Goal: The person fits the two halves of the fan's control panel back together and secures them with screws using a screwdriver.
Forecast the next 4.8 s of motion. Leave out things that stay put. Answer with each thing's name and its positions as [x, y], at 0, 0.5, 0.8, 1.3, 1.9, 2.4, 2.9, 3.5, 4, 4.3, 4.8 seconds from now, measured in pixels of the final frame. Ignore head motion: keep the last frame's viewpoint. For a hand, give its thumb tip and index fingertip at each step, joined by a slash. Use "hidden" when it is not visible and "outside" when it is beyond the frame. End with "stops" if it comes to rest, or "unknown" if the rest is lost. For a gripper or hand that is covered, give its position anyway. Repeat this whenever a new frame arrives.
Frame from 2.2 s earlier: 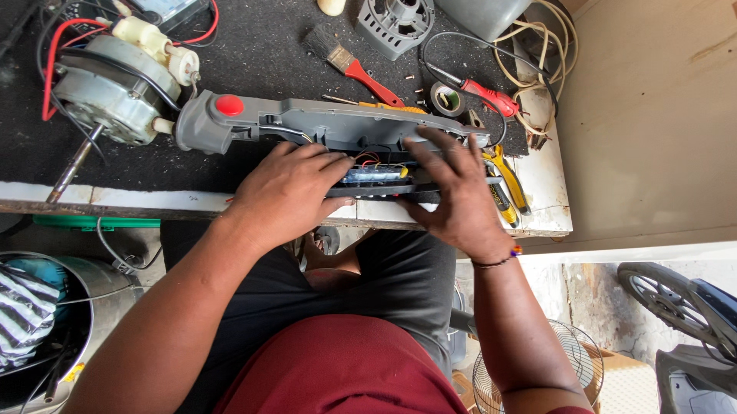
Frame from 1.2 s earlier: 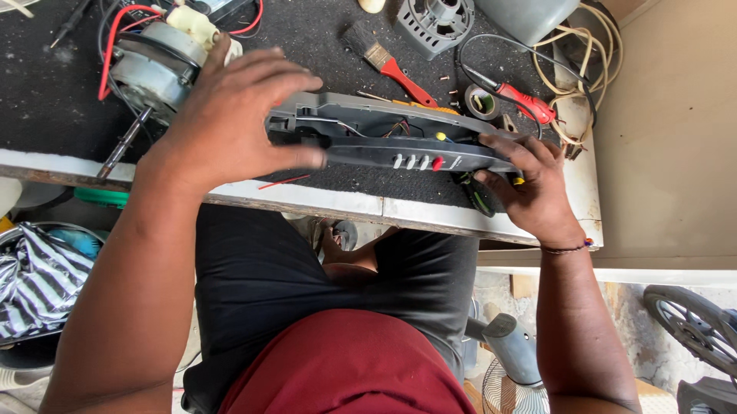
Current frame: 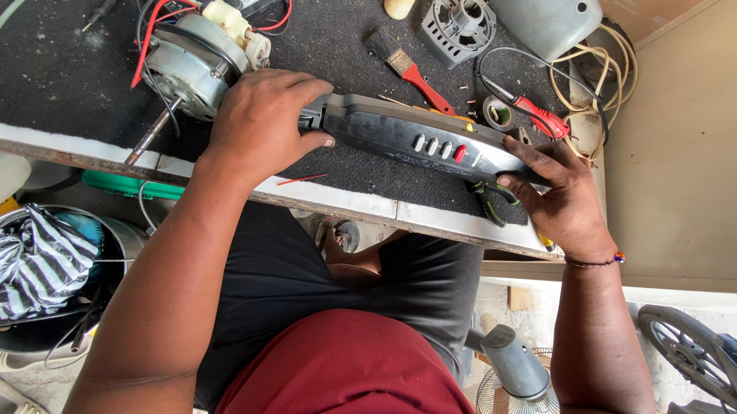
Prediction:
black control panel cover with buttons: [431, 143] [427, 154] [425, 156] [425, 160] [425, 164] [430, 165] [428, 153] [428, 148] [430, 142] [428, 140] [425, 145]
right hand: [502, 179]/[507, 142] [497, 199]/[505, 160] [495, 205]/[504, 166] [497, 209]/[508, 168] [498, 217]/[512, 175] [501, 208]/[517, 171] [497, 192]/[509, 155] [495, 187]/[503, 147] [490, 194]/[502, 131] [487, 187]/[498, 129] [481, 193]/[493, 138]

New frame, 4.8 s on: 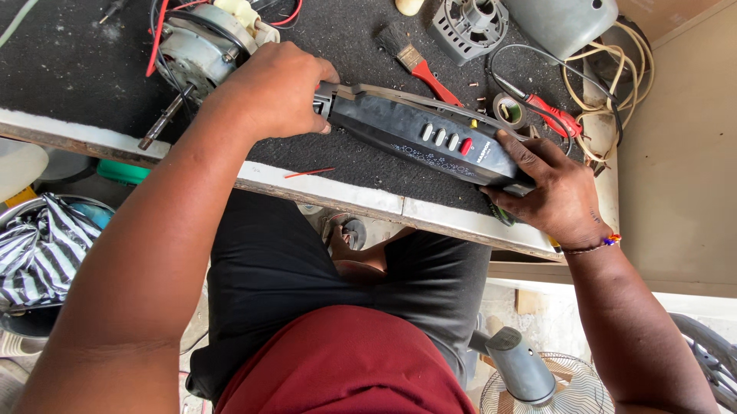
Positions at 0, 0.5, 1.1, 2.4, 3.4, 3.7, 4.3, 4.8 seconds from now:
black control panel cover with buttons: [433, 140] [431, 138] [438, 131] [450, 130] [452, 124] stops
gray fan housing with attached motor: [366, 90] [364, 90] [325, 86] stops
left hand: [327, 132]/[332, 83] [320, 132]/[329, 79] [312, 105]/[318, 93] [317, 106]/[331, 78] stops
right hand: [489, 190]/[502, 133] [492, 187]/[505, 134] [496, 197]/[509, 128] [521, 204]/[526, 119] [519, 191]/[523, 112] [519, 190]/[526, 114] [519, 194]/[523, 114] [527, 195]/[529, 108]

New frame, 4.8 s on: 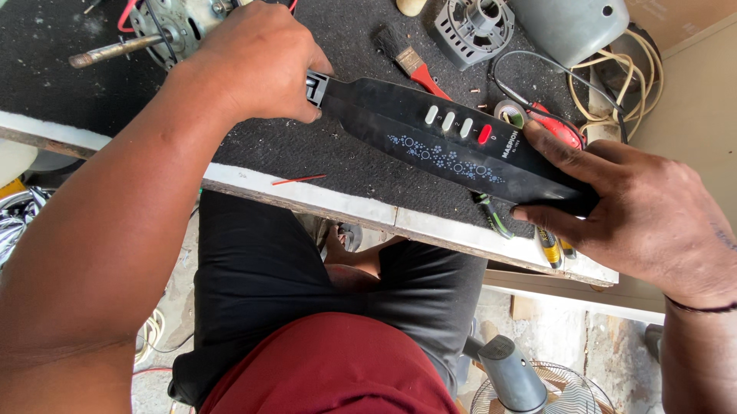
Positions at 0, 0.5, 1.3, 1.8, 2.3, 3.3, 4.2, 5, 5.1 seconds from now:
black control panel cover with buttons: [451, 138] [439, 139] [422, 133] [420, 137] [421, 149] [432, 171] [437, 179] [438, 169] [440, 169]
gray fan housing with attached motor: [318, 87] [317, 87] [313, 93] [312, 99] [372, 108] [401, 131] [404, 139] [405, 133] [407, 133]
left hand: [307, 114]/[326, 79] [310, 114]/[328, 84] [326, 121]/[344, 81] [319, 125]/[337, 81] [311, 124]/[332, 96] [376, 172]/[390, 118] stops
right hand: [524, 215]/[530, 124] [501, 211]/[513, 136] [480, 195]/[498, 133] [474, 200]/[499, 121] [480, 198]/[507, 134] [474, 207]/[514, 139] [455, 202]/[484, 171] [464, 201]/[488, 143] [474, 209]/[499, 141]

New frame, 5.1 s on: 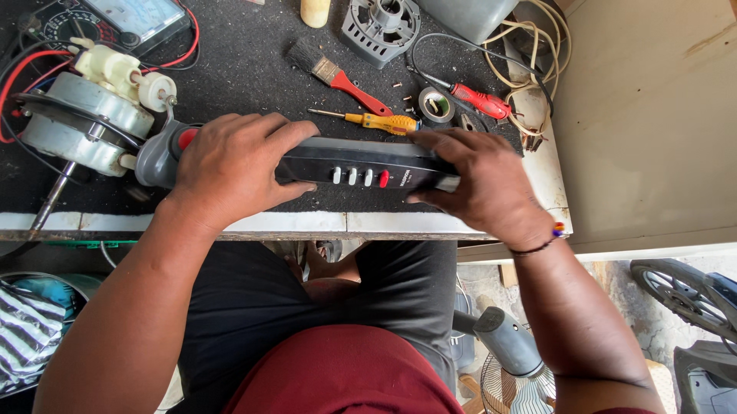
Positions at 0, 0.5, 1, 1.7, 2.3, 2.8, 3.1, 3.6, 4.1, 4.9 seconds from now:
black control panel cover with buttons: [366, 170] [365, 166] [382, 165] [357, 164] [352, 177] [344, 196] [341, 209] [329, 129] [329, 132] hidden
gray fan housing with attached motor: [326, 144] [322, 138] [334, 136] [308, 139] [263, 149] [276, 156] [278, 166] [282, 160] [283, 165] [286, 174]
left hand: [311, 187]/[307, 134] [309, 185]/[306, 127] [307, 185]/[304, 127] [307, 175]/[293, 118] [219, 151]/[243, 162] [238, 130]/[218, 124] [248, 149]/[215, 124] [232, 175]/[215, 100] [226, 187]/[208, 101] [246, 205]/[224, 124]
right hand: [408, 200]/[413, 132] [444, 199]/[452, 122] [485, 195]/[484, 148] [414, 202]/[417, 138] [413, 204]/[416, 154] [409, 194]/[408, 162] [395, 220]/[409, 173] [389, 204]/[412, 139] [382, 203]/[409, 141] [386, 196]/[407, 123]

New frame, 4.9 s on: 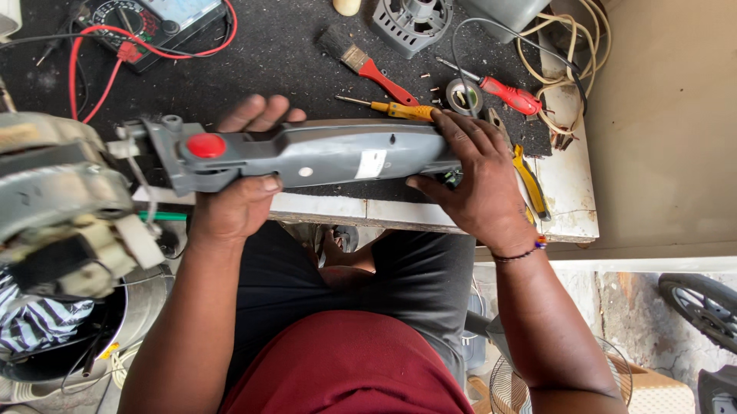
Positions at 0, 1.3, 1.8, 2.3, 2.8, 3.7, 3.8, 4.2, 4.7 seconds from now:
gray fan housing with attached motor: [313, 154] [313, 170] [314, 171] [311, 163] [304, 162] [297, 152] stops
yellow-handled screwdriver: [401, 110] [401, 110] [401, 110] [398, 109] [409, 74] [312, 169] [307, 174] [284, 181] [241, 174]
left hand: [274, 181]/[258, 101] [264, 166]/[271, 119] [288, 165]/[268, 122] [282, 162]/[266, 125] [262, 148]/[260, 124] stops
right hand: [408, 183]/[435, 111] [375, 112]/[403, 164] [373, 125]/[385, 160] [404, 121]/[405, 102] [413, 94]/[415, 69] [321, 186]/[331, 158] [315, 193]/[323, 165] [297, 205]/[288, 178] [274, 220]/[243, 170]

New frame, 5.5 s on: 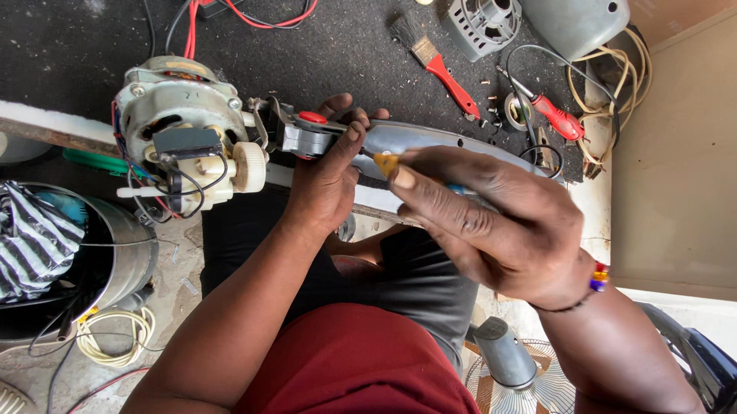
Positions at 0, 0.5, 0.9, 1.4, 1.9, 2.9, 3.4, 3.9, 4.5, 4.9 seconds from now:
gray fan housing with attached motor: [380, 140] [380, 137] [374, 139] [380, 136] [379, 136] [381, 136] [381, 133] [381, 136] [382, 127] [381, 124]
yellow-handled screwdriver: [389, 166] [385, 161] [407, 170] [400, 162] [393, 155] [407, 190] [435, 164] [421, 169] [429, 162] [435, 158]
right hand: [421, 217]/[403, 176] [414, 212]/[393, 171] [408, 202]/[416, 130] [393, 209]/[392, 154] [422, 205]/[402, 156] [412, 226]/[370, 195] [414, 214]/[393, 155] [400, 212]/[378, 163] [416, 207]/[353, 169] [391, 202]/[375, 145]

